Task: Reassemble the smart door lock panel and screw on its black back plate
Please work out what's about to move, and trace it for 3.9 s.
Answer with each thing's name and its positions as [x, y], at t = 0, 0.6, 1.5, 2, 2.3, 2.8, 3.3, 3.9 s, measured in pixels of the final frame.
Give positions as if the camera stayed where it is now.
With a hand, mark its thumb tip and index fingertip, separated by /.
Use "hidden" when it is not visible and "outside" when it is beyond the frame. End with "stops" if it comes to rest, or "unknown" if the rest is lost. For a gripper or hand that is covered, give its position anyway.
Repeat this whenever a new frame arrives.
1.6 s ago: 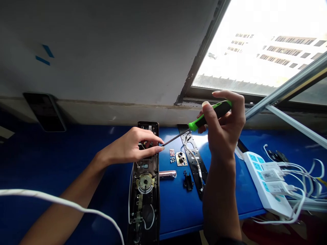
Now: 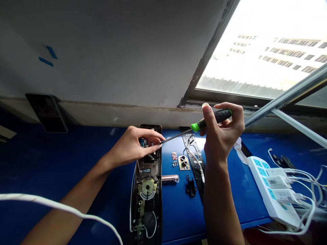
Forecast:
green and black screwdriver: [205, 122] [202, 116] [198, 114] [182, 113] [169, 102] [152, 104] [143, 103] [144, 107]
small metal screw: [162, 143] [160, 135] [153, 136] [150, 130] [141, 123] [132, 120] hidden hidden
left hand: [162, 147]/[167, 141] [160, 140]/[164, 131] [146, 127]/[150, 120] [145, 128]/[152, 127] [141, 124]/[149, 124] [139, 126]/[147, 126] stops
right hand: [205, 107]/[215, 109] [202, 115]/[224, 92] [185, 123]/[220, 91] [173, 123]/[195, 93] [163, 113]/[179, 79] [149, 115]/[157, 84] [147, 112]/[144, 81] [147, 111]/[145, 90]

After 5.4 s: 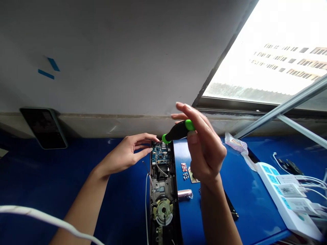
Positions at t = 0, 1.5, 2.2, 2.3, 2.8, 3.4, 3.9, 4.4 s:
green and black screwdriver: [177, 132] [167, 138] [203, 154] [198, 152] [193, 152] [210, 144] [219, 133] [219, 132]
small metal screw: hidden hidden hidden hidden hidden [200, 187] [176, 162] [173, 162]
left hand: [155, 150]/[160, 141] [155, 151]/[158, 139] [190, 172]/[195, 170] [190, 175]/[194, 173] [185, 170]/[190, 177] [170, 161]/[172, 164] [173, 166]/[175, 160] [170, 164]/[174, 156]
right hand: [189, 136]/[185, 111] [164, 143]/[168, 124] [197, 158]/[198, 146] [194, 156]/[194, 144] [187, 156]/[189, 145] [204, 137]/[205, 122] [221, 126]/[236, 114] [221, 124]/[237, 113]

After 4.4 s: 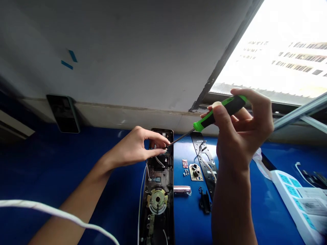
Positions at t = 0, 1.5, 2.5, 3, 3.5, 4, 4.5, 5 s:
green and black screwdriver: [214, 116] [191, 127] [187, 128] [187, 128] [187, 128] [186, 126] [191, 135] [191, 133]
left hand: [166, 152]/[171, 145] [159, 135]/[163, 131] [95, 116]/[87, 122] [111, 111]/[110, 111] unknown
right hand: [215, 106]/[233, 95] [182, 136]/[192, 110] [180, 138]/[189, 108] [180, 138]/[188, 108] [180, 137]/[188, 108] [182, 136]/[187, 107] [189, 138]/[191, 116] [205, 131]/[198, 112]

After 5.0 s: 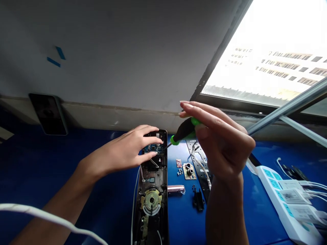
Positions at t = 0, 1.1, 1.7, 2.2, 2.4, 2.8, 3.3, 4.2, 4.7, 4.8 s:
green and black screwdriver: [184, 130] [180, 128] [186, 129] [183, 127] [186, 130] [185, 130] [183, 127] [185, 141] [186, 138] [190, 135]
left hand: [157, 153]/[163, 143] [157, 155]/[163, 144] [157, 154]/[163, 143] [156, 162]/[163, 144] [154, 163]/[164, 143] [153, 164]/[163, 143] [153, 164]/[164, 144] [154, 164]/[166, 147] stops
right hand: [197, 128]/[190, 108] [188, 129]/[185, 108] [186, 132]/[190, 111] [194, 128]/[190, 105] [185, 132]/[188, 110] [185, 131]/[186, 110] [192, 126]/[186, 106] [184, 151]/[183, 131] [182, 149]/[184, 130] [183, 146]/[186, 126]

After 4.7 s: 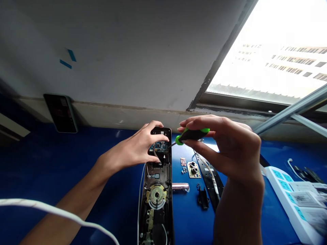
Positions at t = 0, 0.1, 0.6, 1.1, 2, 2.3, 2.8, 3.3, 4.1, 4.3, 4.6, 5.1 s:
green and black screwdriver: [191, 135] [195, 132] [219, 128] [200, 143] [197, 141] [197, 141] [212, 130] [219, 118] [218, 116] [216, 114] [208, 108] [211, 99]
small metal screw: hidden hidden hidden hidden hidden [188, 169] [193, 171] [172, 148] [171, 144] [170, 143] [166, 136] [170, 121]
left hand: [160, 160]/[170, 143] [160, 160]/[170, 143] [161, 164]/[171, 143] [185, 172]/[187, 164] [180, 162]/[184, 157] [179, 161]/[182, 154] [173, 166]/[178, 153] [171, 155]/[174, 155] [168, 149]/[175, 143] [167, 146]/[174, 141] [164, 141]/[174, 131] [165, 138]/[169, 127]
right hand: [187, 146]/[189, 127] [188, 143]/[191, 124] [207, 138]/[222, 114] [195, 149]/[197, 138] [193, 147]/[194, 136] [192, 147]/[194, 135] [203, 129]/[210, 110] [212, 116]/[236, 98] [215, 108]/[235, 96] [212, 106]/[231, 96] [201, 112]/[225, 84] [199, 114]/[230, 77]

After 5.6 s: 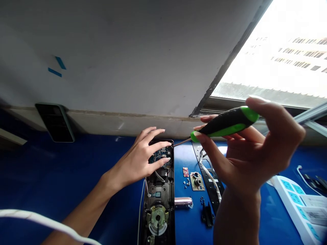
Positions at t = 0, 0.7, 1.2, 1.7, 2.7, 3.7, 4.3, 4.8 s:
green and black screwdriver: [221, 126] [195, 132] [196, 136] [196, 138] [191, 138] [190, 137] [188, 141] [189, 142]
right hand: [199, 141]/[253, 101] [182, 140]/[205, 107] [205, 138]/[209, 115] [197, 141]/[207, 120] [196, 143]/[203, 118] [191, 143]/[198, 123] [186, 148]/[197, 125] [185, 147]/[196, 127]

